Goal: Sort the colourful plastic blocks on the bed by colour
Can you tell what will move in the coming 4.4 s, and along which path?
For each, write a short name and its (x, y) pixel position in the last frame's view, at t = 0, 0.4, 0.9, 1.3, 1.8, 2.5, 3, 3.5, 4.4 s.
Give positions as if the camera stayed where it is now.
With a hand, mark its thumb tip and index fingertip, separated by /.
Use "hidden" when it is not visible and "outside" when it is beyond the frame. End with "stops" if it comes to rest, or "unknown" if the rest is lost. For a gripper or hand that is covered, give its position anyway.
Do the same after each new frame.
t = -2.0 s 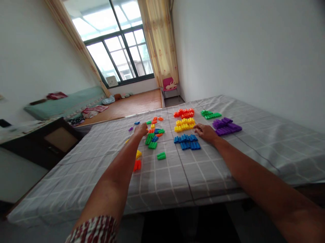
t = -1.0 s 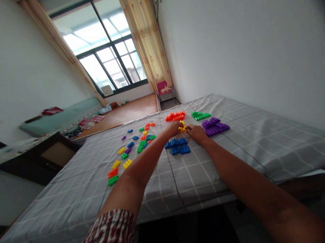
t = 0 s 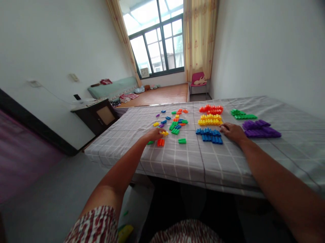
yellow three-prong block: (164, 134) (182, 120) (207, 112) (214, 117) hidden hidden hidden hidden hidden
yellow plastic block: (156, 124) (156, 124) (156, 124) (156, 124) (156, 124) (157, 122) (164, 118) (176, 119) (205, 120)
left hand: (162, 136)/(166, 132) (179, 124)/(180, 120) (205, 116)/(207, 112) (212, 121)/(214, 117) (174, 114)/(176, 114) (158, 125)/(157, 122) (164, 114)/(164, 113) (165, 119)/(163, 118) (206, 123)/(210, 120)
right hand: (222, 128)/(220, 127) (222, 126)/(220, 126) (226, 122)/(223, 121) (225, 122)/(222, 122) stops

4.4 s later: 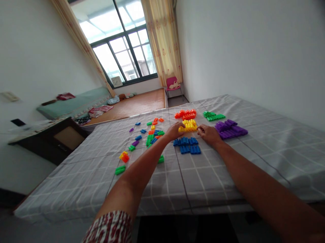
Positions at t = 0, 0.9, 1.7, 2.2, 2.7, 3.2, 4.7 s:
orange plastic block: (151, 132) (151, 133) (177, 120) (177, 121) hidden hidden hidden
left hand: (183, 132)/(186, 128) (148, 135)/(152, 131) (176, 121)/(174, 121) (179, 120)/(177, 120) (148, 123)/(150, 122) unknown

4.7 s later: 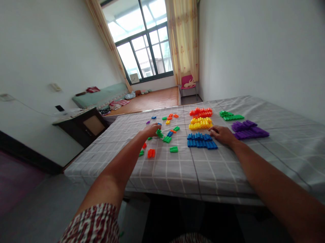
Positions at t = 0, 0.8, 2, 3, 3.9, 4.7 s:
green plastic block: (159, 134) (157, 130) (156, 131) (224, 107) hidden hidden
left hand: (158, 135)/(160, 131) (159, 131)/(158, 128) (161, 134)/(158, 131) (225, 106)/(224, 105) (189, 108)/(189, 109) (164, 143)/(174, 139)
right hand: (211, 131)/(208, 131) (211, 131)/(208, 131) (211, 131)/(208, 131) (208, 130)/(206, 130) (210, 128)/(208, 128) (180, 132)/(176, 129)

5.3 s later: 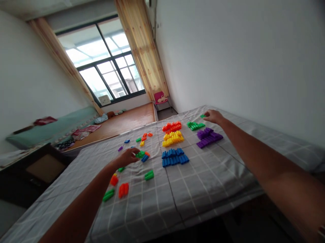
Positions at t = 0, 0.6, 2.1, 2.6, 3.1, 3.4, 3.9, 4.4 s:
green plastic block: (204, 116) (204, 124) hidden hidden hidden hidden hidden hidden
green plastic block: (140, 155) (182, 127) hidden hidden hidden hidden hidden hidden
green plastic block: (121, 169) (121, 169) (121, 169) (120, 170) (122, 166) (128, 157) (132, 165) (132, 156)
green plastic block: hidden hidden (142, 157) (142, 157) (142, 157) (142, 157) (139, 160) (181, 118)
left hand: (139, 160)/(140, 154) (182, 130)/(181, 126) (97, 183)/(100, 178) (124, 171)/(123, 168) (124, 170)/(123, 167) (128, 162)/(130, 153) (131, 169)/(135, 160) (133, 159)/(134, 152)
right hand: (202, 119)/(203, 117) (208, 123)/(205, 123) (209, 118)/(211, 121) (142, 157)/(143, 154) (140, 153)/(138, 151) (151, 145)/(149, 144) (139, 162)/(138, 159) (181, 121)/(180, 118)

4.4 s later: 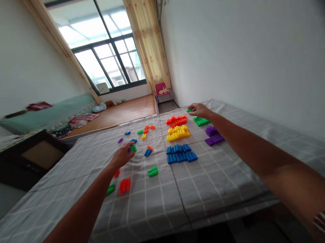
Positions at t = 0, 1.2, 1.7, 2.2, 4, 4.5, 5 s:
green plastic block: (133, 148) (199, 118) hidden hidden hidden hidden hidden
green plastic block: (189, 111) (212, 118) hidden hidden hidden hidden hidden
green plastic block: (110, 189) (110, 189) (110, 189) (107, 195) (205, 116) (202, 118) hidden
green plastic block: (153, 172) (153, 172) (153, 172) (153, 172) (212, 117) (213, 118) hidden
left hand: (134, 152)/(135, 144) (201, 120)/(199, 116) (128, 150)/(128, 148) (104, 205)/(115, 192) (206, 119)/(204, 114) (204, 119)/(202, 116) (123, 143)/(123, 142)
right hand: (189, 115)/(187, 111) (217, 115)/(216, 117) unknown

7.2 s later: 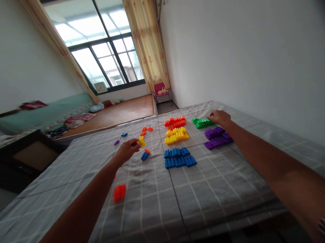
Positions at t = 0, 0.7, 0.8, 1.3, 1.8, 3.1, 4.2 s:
yellow plastic block: (141, 143) (177, 124) (172, 127) hidden hidden hidden hidden
yellow plastic block: (142, 138) (142, 138) (142, 138) (142, 138) (142, 138) (177, 131) (181, 132)
left hand: (143, 145)/(142, 144) (176, 124)/(176, 123) (172, 126)/(172, 126) (154, 128)/(154, 129) (111, 168)/(113, 165) (123, 155)/(126, 153) (145, 158)/(153, 153)
right hand: (207, 117)/(211, 117) (224, 113)/(223, 110) (223, 113)/(222, 111) unknown

